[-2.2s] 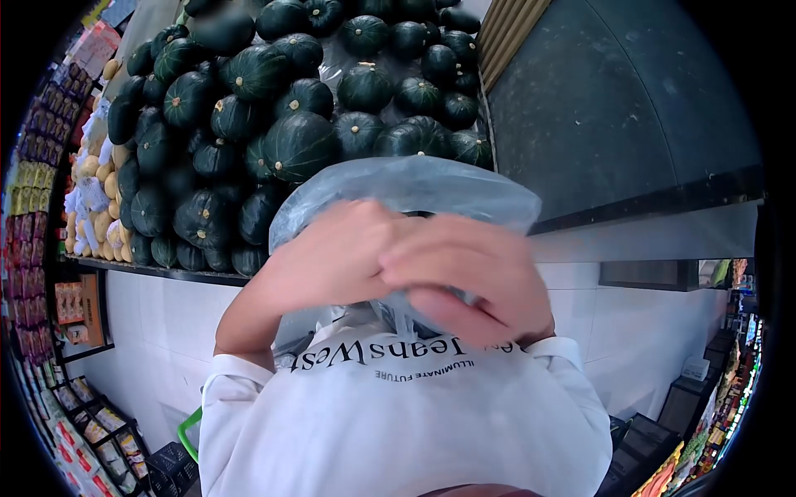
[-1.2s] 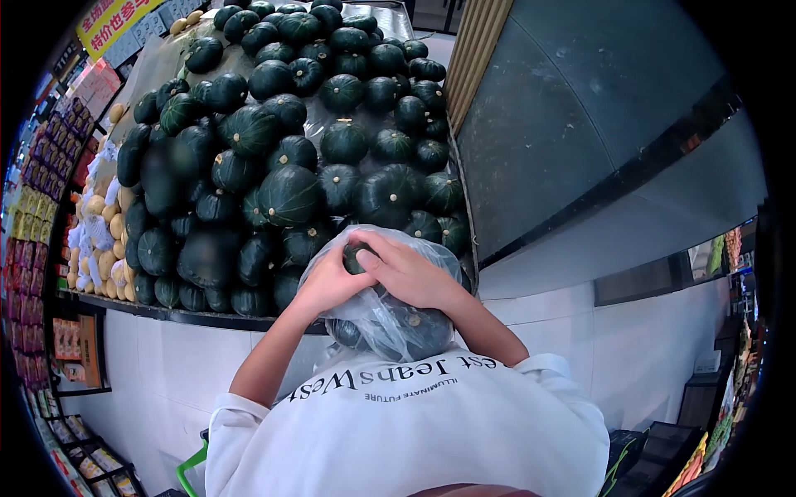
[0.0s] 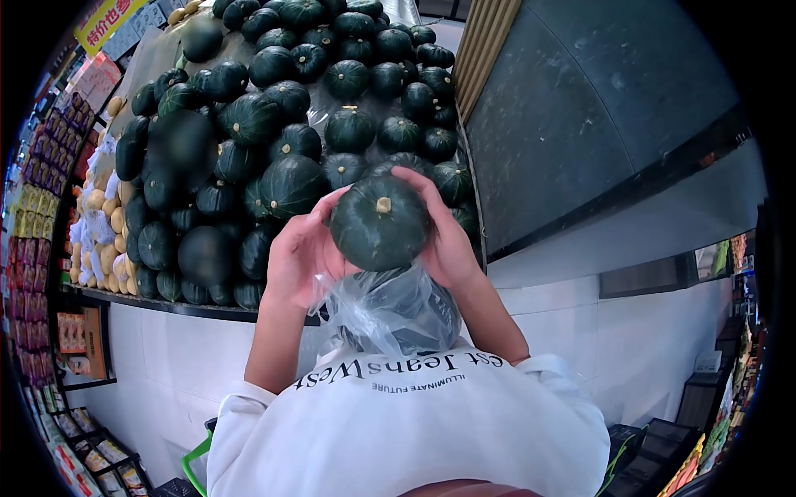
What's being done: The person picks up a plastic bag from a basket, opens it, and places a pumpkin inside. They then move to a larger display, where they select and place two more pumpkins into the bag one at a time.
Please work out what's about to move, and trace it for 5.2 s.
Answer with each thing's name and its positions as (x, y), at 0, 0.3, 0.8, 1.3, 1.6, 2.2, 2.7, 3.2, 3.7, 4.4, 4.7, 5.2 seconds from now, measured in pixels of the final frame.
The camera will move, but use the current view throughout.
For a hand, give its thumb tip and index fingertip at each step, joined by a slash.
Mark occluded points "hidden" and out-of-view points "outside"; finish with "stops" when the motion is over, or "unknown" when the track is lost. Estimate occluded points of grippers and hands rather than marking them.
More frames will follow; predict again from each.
clear plastic bag: (388, 311) (388, 311) (388, 311) (388, 311) (388, 311) (388, 311) (388, 311) (388, 311) (388, 311) (388, 311) (388, 311) (378, 284)
dark green pumpkin: (379, 224) (380, 222) (406, 222) (429, 128) (371, 82) (335, 68) (347, 76) (380, 67) (391, 89) (392, 99) stops
left hand: (311, 209)/(354, 189) (327, 225)/(353, 188) (374, 217)/(378, 175) (412, 99)/(411, 95) (352, 50)/(358, 56) (333, 44)/(329, 44) (346, 47)/(338, 60) (369, 26)/(378, 49) (389, 55)/(394, 76) (426, 42)/(427, 58) (391, 292)/(368, 284) (358, 314)/(351, 339)
right hand: (430, 184)/(398, 169) (436, 194)/(402, 175) (457, 199)/(428, 172) (475, 112)/(452, 98) (402, 60)/(386, 55) (341, 58)/(343, 52) (349, 76)/(361, 72) (401, 48)/(390, 55) (397, 83)/(409, 71) (460, 94)/(435, 83) (399, 248)/(387, 247) (392, 323)/(380, 299)

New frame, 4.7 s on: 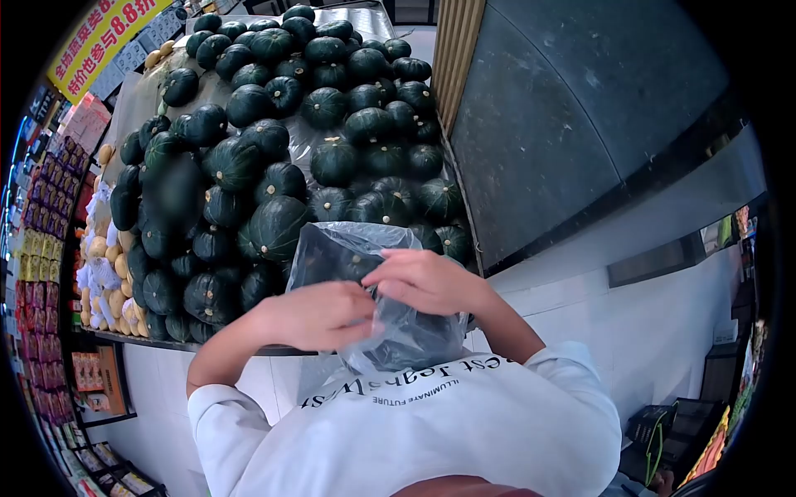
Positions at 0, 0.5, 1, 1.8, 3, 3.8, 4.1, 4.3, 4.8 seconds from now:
clear plastic bag: (373, 292) (372, 316) (387, 322) (362, 303) stops
dark green pumpkin: hidden (382, 346) (401, 343) (382, 302) (313, 116) (316, 117) (313, 117) (314, 116) (317, 111)
left hand: (379, 330)/(358, 322) (354, 349)/(351, 371) (374, 321)/(385, 316) (315, 269)/(381, 265) (295, 103)/(284, 107) (287, 103)/(298, 105) (283, 100)/(292, 116) (281, 99)/(293, 111) (291, 102)/(301, 115)
right hand: (383, 287)/(373, 284) (385, 357)/(372, 335) (422, 365)/(396, 309) (470, 268)/(387, 223) (334, 90)/(319, 90) (324, 89)/(327, 92) (325, 86)/(328, 97) (327, 88)/(326, 97) (310, 101)/(321, 100)

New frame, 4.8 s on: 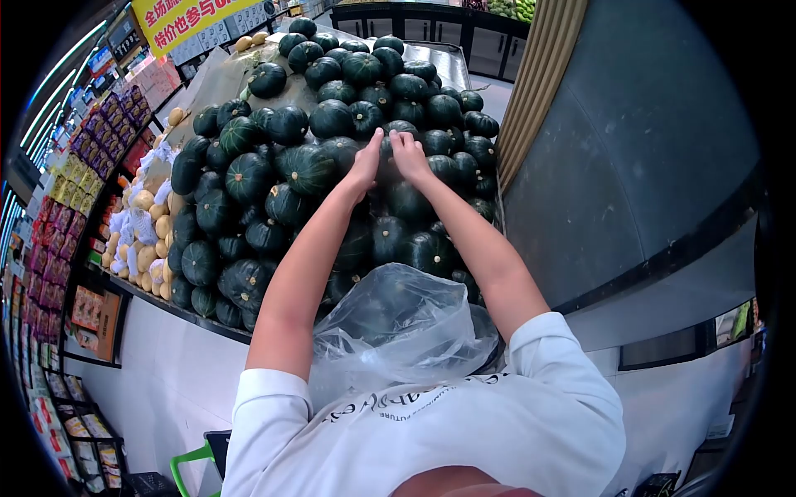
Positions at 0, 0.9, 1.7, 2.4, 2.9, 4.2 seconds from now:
clear plastic bag: (403, 328) (403, 328) (410, 355) (422, 355) (434, 343) (400, 326)
dark green pumpkin: hidden hidden hidden (396, 359) (397, 346) (386, 134)
left hand: (377, 129)/(379, 143) (389, 119)/(400, 126) (381, 382)/(371, 378) (355, 334)/(376, 333) (372, 317)/(403, 322) (376, 92)/(380, 107)
right hand: (391, 133)/(399, 134) (444, 181)/(414, 196) (405, 383)/(401, 358) (404, 378)/(401, 335) (416, 349)/(400, 302) (409, 109)/(397, 105)

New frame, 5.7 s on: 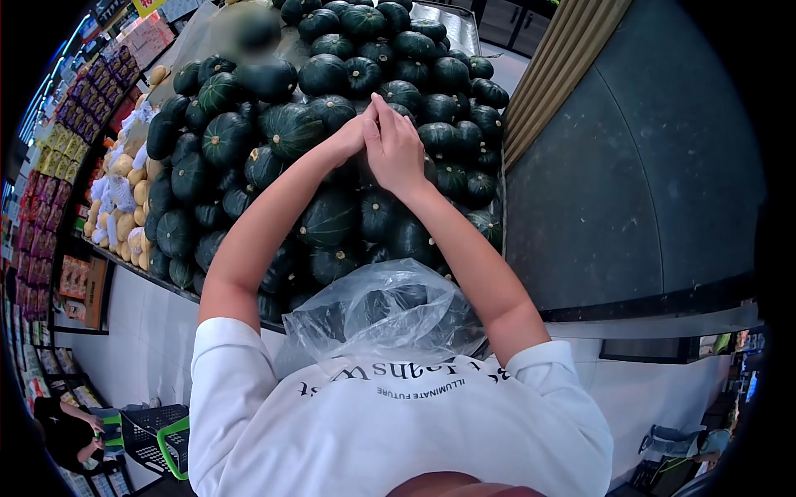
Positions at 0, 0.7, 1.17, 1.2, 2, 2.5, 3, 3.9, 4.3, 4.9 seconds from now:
clear plastic bag: (383, 314) (383, 314) (383, 314) (383, 314) (388, 311) (414, 322) (427, 333) (436, 320) (384, 281) (365, 308)
dark green pumpkin: hidden hidden hidden hidden hidden hidden (458, 339) (417, 369) (400, 348) (387, 340)
left hand: (388, 109)/(395, 110) (387, 108)/(389, 110) (379, 115)/(385, 121) (376, 112)/(384, 121) (387, 360)/(397, 345) (435, 358)/(445, 337) (439, 341)/(432, 336) (383, 307)/(420, 325) (346, 316)/(376, 299) (287, 342)/(350, 241)
right hand: (369, 122)/(377, 94) (399, 110)/(387, 112) (392, 126)/(388, 117) (397, 122)/(390, 116) (404, 345)/(393, 327) (445, 370)/(447, 350) (448, 358)/(475, 321) (484, 323)/(430, 311) (460, 320)/(424, 302) (508, 367)/(425, 267)

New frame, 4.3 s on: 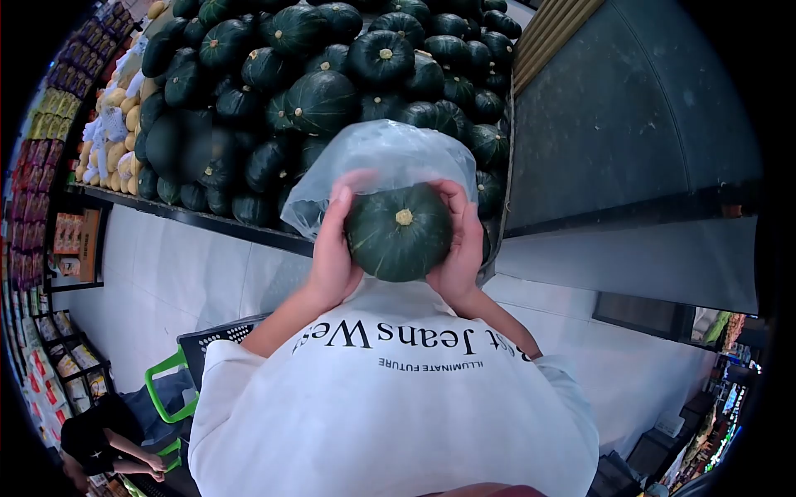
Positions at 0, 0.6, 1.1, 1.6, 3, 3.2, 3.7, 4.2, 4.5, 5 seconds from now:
clear plastic bag: (383, 180) (361, 207) stops
dark green pumpkin: (399, 231) (390, 122) outside outside outside outside outside outside stops
left hand: (338, 188)/(374, 176) (257, 118)/(352, 50) outside outside outside outside outside outside outside outside
right hand: (469, 201)/(427, 181) (554, 153)/(437, 55) outside outside outside outside outside (420, 0)/outside outside outside

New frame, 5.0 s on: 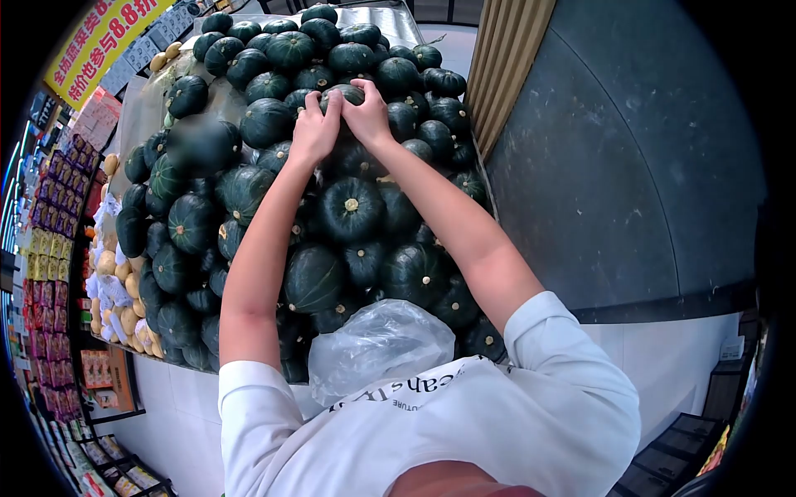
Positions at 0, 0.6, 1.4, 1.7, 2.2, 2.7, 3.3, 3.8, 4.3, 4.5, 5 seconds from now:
dark green pumpkin: (342, 104) (346, 96) (316, 109) (322, 111) (320, 122) (317, 121) (315, 116) (314, 120) stops
left hand: (335, 94)/(315, 95) (324, 92)/(321, 87) (288, 85)/(297, 96) (304, 87)/(302, 94) (314, 92)/(293, 115) (313, 98)/(291, 114) (304, 96)/(287, 109) (291, 113)/(282, 125) (303, 151)/(285, 131) (307, 153)/(287, 129) (296, 153)/(284, 131)
right hand: (335, 95)/(355, 82) (334, 94)/(356, 72) (302, 112)/(318, 86) (313, 96)/(319, 91) (317, 98)/(319, 97) (317, 101)/(322, 93) (311, 113)/(317, 91) (308, 110)/(317, 92) (315, 96)/(320, 94) stops

